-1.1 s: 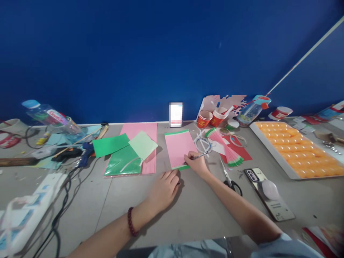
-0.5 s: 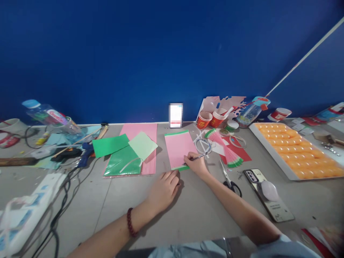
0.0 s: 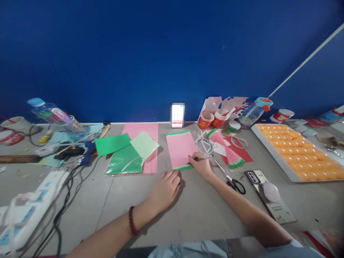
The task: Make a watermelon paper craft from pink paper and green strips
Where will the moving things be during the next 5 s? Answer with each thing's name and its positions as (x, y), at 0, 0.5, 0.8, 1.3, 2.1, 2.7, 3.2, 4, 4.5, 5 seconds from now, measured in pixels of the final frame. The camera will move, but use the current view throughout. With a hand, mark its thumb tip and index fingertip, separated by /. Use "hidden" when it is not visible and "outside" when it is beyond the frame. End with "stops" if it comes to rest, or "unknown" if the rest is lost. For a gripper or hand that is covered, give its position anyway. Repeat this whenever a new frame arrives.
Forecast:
black pen: (202, 159) (202, 159) (202, 159) (202, 159) (204, 159) (207, 157) (206, 157) (208, 156) stops
right hand: (189, 156)/(195, 163) (189, 156)/(195, 163) (189, 156)/(195, 163) (190, 156)/(196, 163) (192, 156)/(198, 163) (194, 155)/(200, 162) (195, 156)/(200, 162) (198, 155)/(204, 160) stops

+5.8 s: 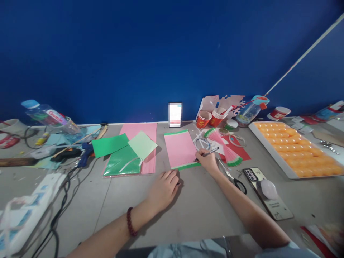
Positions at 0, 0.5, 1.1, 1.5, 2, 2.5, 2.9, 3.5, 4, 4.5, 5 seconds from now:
black pen: (208, 153) (211, 152) (210, 152) (212, 151) (211, 151) (214, 150) (213, 150) (214, 150) (213, 150) (215, 153) (187, 165)
right hand: (198, 154)/(202, 159) (200, 153)/(206, 157) (199, 153)/(205, 157) (201, 152)/(207, 157) (201, 152)/(207, 157) (202, 150)/(209, 155) (202, 151)/(208, 156) (203, 150)/(209, 155) (204, 151)/(211, 155) (202, 149)/(207, 157) (179, 165)/(176, 162)

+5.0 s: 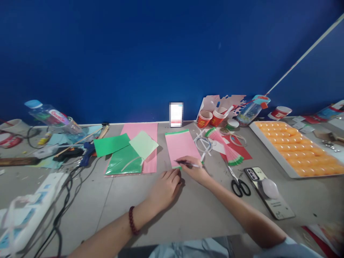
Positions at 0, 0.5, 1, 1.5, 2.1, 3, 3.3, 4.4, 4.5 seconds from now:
black pen: (188, 164) (189, 163) (189, 163) (191, 162) (194, 161) (193, 161) (196, 159) (197, 158) (200, 157)
right hand: (181, 164)/(177, 161) (181, 164)/(177, 165) (181, 164)/(177, 164) (184, 163)/(180, 164) (185, 162)/(182, 163) (186, 162)/(182, 163) (188, 161)/(185, 162) (190, 160)/(186, 161) (191, 160)/(187, 161)

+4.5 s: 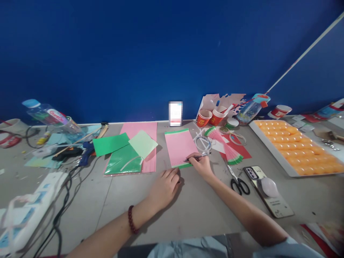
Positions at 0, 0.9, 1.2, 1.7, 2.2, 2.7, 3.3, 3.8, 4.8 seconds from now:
black pen: (199, 156) (198, 157) (200, 155) (200, 156) (200, 155) (202, 153) (203, 153) (204, 152) (207, 151)
right hand: (190, 159)/(187, 160) (190, 159)/(187, 161) (193, 158)/(190, 160) (193, 157)/(190, 160) (193, 158)/(190, 160) (195, 155)/(193, 158) (195, 156)/(193, 159) (197, 154)/(194, 157) (199, 153)/(197, 157)

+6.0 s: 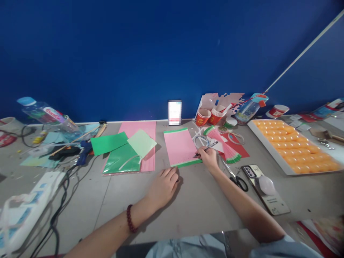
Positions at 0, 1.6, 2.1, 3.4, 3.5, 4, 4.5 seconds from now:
black pen: (206, 149) (209, 148) (209, 148) (211, 147) (213, 147) (188, 158) (188, 160)
right hand: (198, 149)/(197, 155) (201, 148)/(199, 153) (202, 148)/(200, 153) (204, 146)/(202, 152) (203, 146)/(202, 149) (180, 160)/(180, 159) (180, 161)/(179, 161)

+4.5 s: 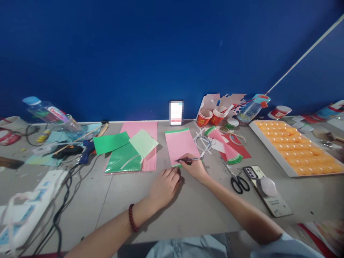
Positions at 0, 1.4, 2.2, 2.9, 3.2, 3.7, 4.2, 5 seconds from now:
black pen: (189, 160) (187, 160) (191, 159) (191, 159) (191, 158) (194, 158) stops
right hand: (181, 161)/(180, 161) (179, 162)/(177, 162) (183, 159)/(183, 161) (184, 160)/(183, 162) (184, 160)/(184, 161) (186, 159)/(186, 160) (185, 159)/(186, 160) (189, 158)/(188, 160)

